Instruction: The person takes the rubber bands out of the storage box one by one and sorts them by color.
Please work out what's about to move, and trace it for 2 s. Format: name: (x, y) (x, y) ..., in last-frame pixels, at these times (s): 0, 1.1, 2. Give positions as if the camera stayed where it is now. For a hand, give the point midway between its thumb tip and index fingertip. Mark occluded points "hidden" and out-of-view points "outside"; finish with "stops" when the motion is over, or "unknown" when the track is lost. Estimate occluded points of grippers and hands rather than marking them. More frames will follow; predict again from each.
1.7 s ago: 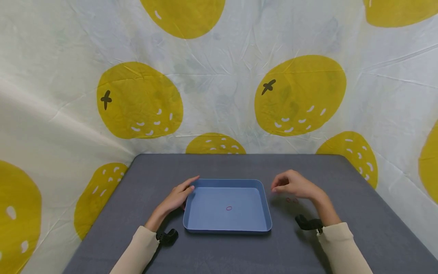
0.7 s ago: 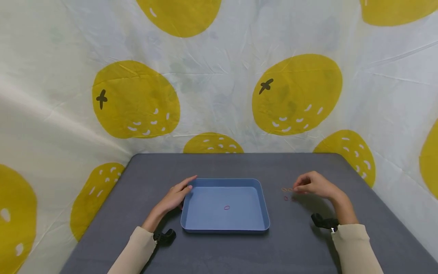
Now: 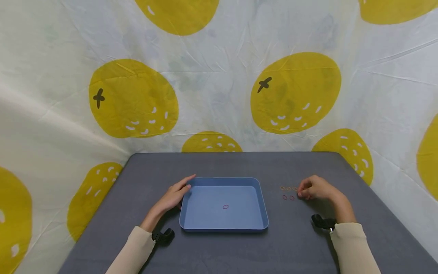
right hand: (304, 197) (305, 196) (298, 185)

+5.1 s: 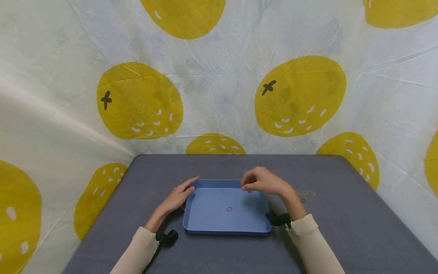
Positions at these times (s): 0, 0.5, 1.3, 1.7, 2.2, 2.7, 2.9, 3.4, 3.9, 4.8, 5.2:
right hand: (247, 190) (239, 192) (238, 197) (238, 200) (238, 201) (238, 202) (238, 202) (235, 204) (234, 209) (235, 208) (236, 205)

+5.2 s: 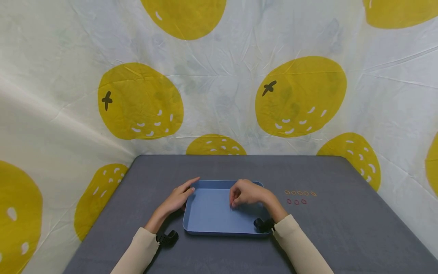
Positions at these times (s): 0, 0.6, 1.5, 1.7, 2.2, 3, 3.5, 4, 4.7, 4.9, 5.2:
pink rubber band: (231, 207) (232, 202) (246, 197) (252, 196) (274, 195) (307, 198) (313, 202) stops
right hand: (237, 206) (238, 202) (252, 197) (258, 197) (280, 196) (313, 199) (322, 204) (321, 204) (319, 195) (318, 192) (318, 191)

